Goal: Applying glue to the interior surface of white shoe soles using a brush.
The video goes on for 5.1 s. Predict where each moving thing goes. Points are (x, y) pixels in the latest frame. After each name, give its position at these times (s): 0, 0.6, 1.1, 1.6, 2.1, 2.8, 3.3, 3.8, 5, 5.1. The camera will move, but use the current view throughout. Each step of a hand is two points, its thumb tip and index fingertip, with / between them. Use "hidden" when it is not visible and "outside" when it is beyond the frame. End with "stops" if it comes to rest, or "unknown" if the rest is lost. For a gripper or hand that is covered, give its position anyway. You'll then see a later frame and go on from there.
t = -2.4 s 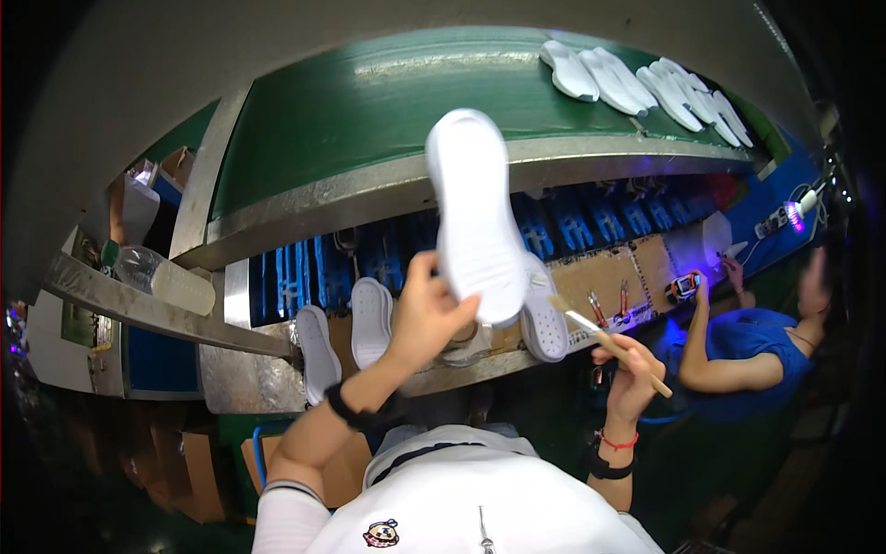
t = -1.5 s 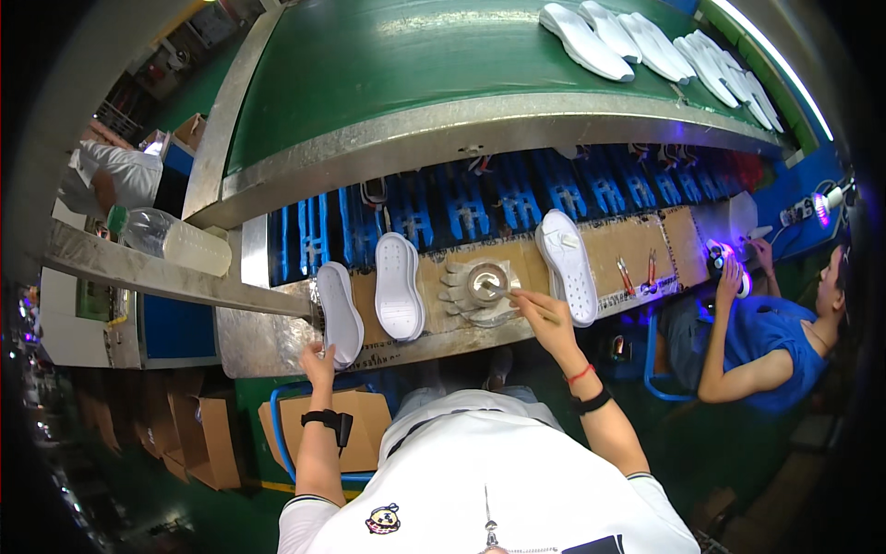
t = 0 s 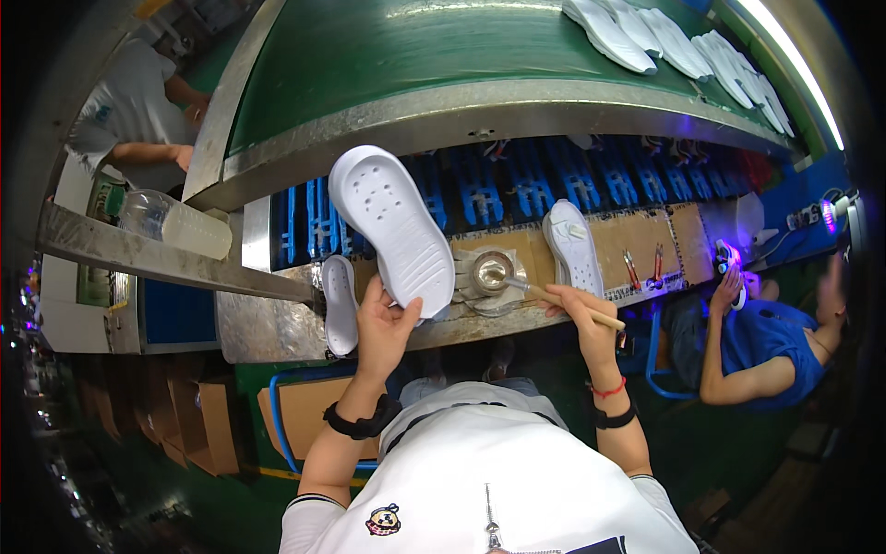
wooden-handled glue brush: (561, 299) (531, 325) (542, 322) (631, 305) (608, 321) (537, 325) (517, 328) (531, 314) (583, 298) (554, 297)
white shoe sole: (395, 230) (419, 219) (424, 219) (515, 163) (565, 13) stops
white shoe sole: hidden (396, 259) (396, 259) (396, 259) (396, 259) (391, 265) (410, 226) (424, 220) (552, 38) (552, 38)
left hand: (419, 301)/(402, 268) (438, 294)/(420, 260) (439, 297)/(422, 262) (513, 247)/(486, 202) (491, 212)/(476, 192) (379, 308)/(378, 294) (417, 303)/(403, 267) (424, 301)/(411, 265) (454, 242)/(434, 219) (383, 292)/(363, 278)
right hand: (563, 295)/(548, 290) (543, 321)/(526, 317) (553, 317)/(537, 313) (652, 314)/(631, 300) (632, 325)/(610, 312) (552, 319)/(531, 315) (523, 321)/(506, 317) (538, 310)/(522, 308) (597, 291)/(577, 283) (564, 291)/(549, 285)

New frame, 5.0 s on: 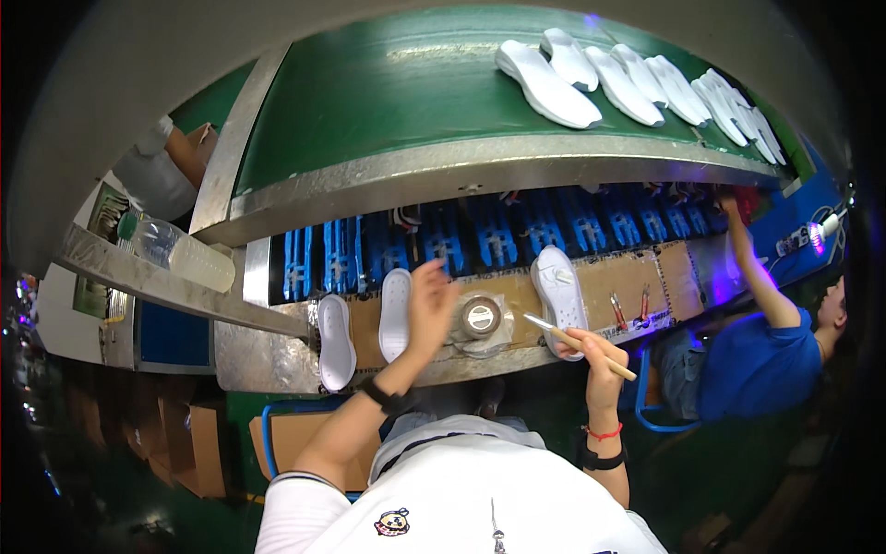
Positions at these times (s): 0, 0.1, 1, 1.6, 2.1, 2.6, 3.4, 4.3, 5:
wooden-handled glue brush: (576, 345) (548, 343) (506, 326) (524, 355) (504, 358) (519, 353) (621, 341) (534, 353) (502, 366)
white shoe sole: (335, 342) (335, 342) (335, 324) (384, 269) (404, 264) (413, 261) hidden (532, 40) hidden
white shoe sole: (396, 313) (396, 313) (396, 313) (396, 313) (396, 313) (396, 313) (396, 313) (389, 307) (398, 278)
left hand: (452, 290)/(434, 266) (380, 333)/(361, 319) (360, 371)/(351, 342) (413, 329)/(398, 301) (424, 331)/(410, 301) (428, 328)/(415, 298) (548, 57)/(548, 58) (383, 340)/(382, 334) (411, 341)/(399, 316)
right hand: (589, 338)/(571, 330) (557, 338)/(544, 332) (513, 327)/(506, 325) (534, 348)/(519, 343) (514, 356)/(500, 352) (526, 349)/(512, 344) (644, 349)/(624, 331) (547, 346)/(529, 339) (505, 362)/(490, 357)

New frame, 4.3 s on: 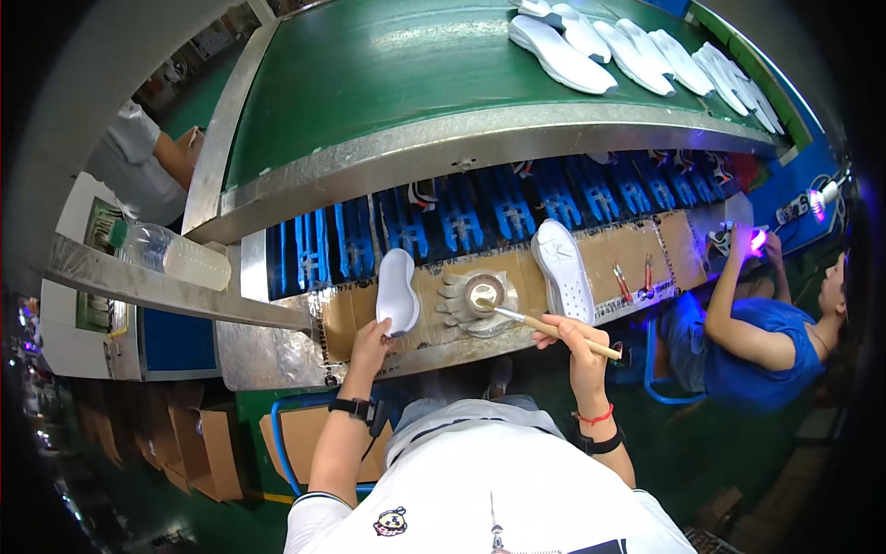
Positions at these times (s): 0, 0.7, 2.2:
wooden-handled glue brush: (554, 331) (523, 347) (625, 326)
white shoe sole: (397, 292) (410, 261) (550, 70)
left hand: (393, 327)/(390, 320) (426, 327)/(410, 301) (522, 129)/(488, 103)
right hand: (567, 324)/(547, 317) (526, 343)/(510, 338) (651, 334)/(629, 321)

